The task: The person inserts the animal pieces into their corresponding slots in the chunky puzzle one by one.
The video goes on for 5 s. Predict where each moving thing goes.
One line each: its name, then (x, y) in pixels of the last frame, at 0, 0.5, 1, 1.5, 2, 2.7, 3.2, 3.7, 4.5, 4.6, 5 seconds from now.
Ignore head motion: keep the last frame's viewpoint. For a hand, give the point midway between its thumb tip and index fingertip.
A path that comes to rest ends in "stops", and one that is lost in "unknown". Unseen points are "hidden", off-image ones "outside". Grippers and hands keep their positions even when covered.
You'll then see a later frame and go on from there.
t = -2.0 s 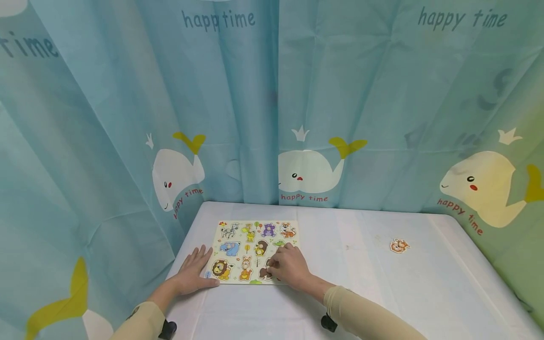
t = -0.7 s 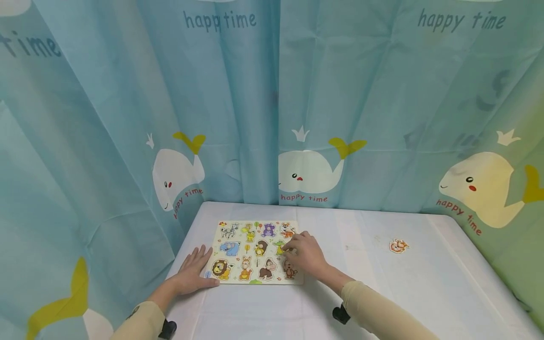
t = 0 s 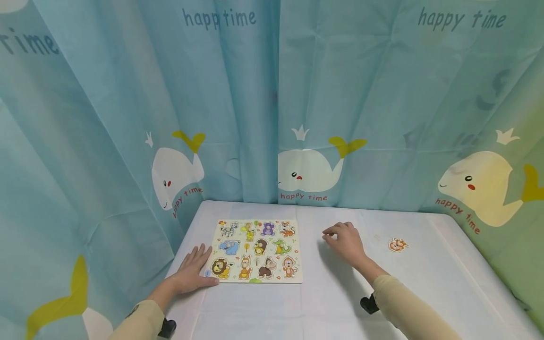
monkey puzzle piece: (398, 245) (398, 245) (397, 245) (397, 245) (396, 245) (391, 243) (390, 243) (389, 242) (390, 243) (390, 243) (380, 240)
right hand: (324, 236) (358, 235) (394, 240) (404, 246) (402, 246) (399, 248) (396, 248) (395, 247) (395, 247) (395, 247) (385, 242)

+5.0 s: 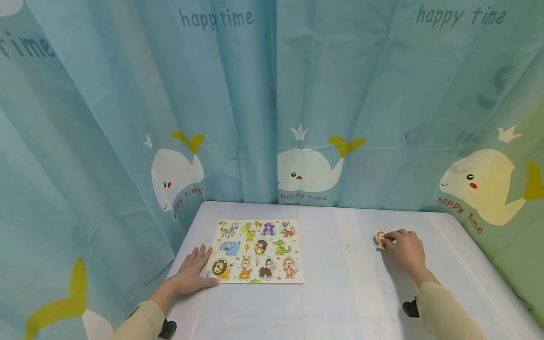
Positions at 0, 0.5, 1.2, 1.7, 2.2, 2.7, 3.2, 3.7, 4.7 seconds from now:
monkey puzzle piece: (381, 240) (354, 236) (317, 245) (304, 250) (296, 258) (291, 263) (290, 266) stops
right hand: (386, 242) (356, 238) (319, 247) (304, 253) (296, 259) (292, 264) (291, 267) stops

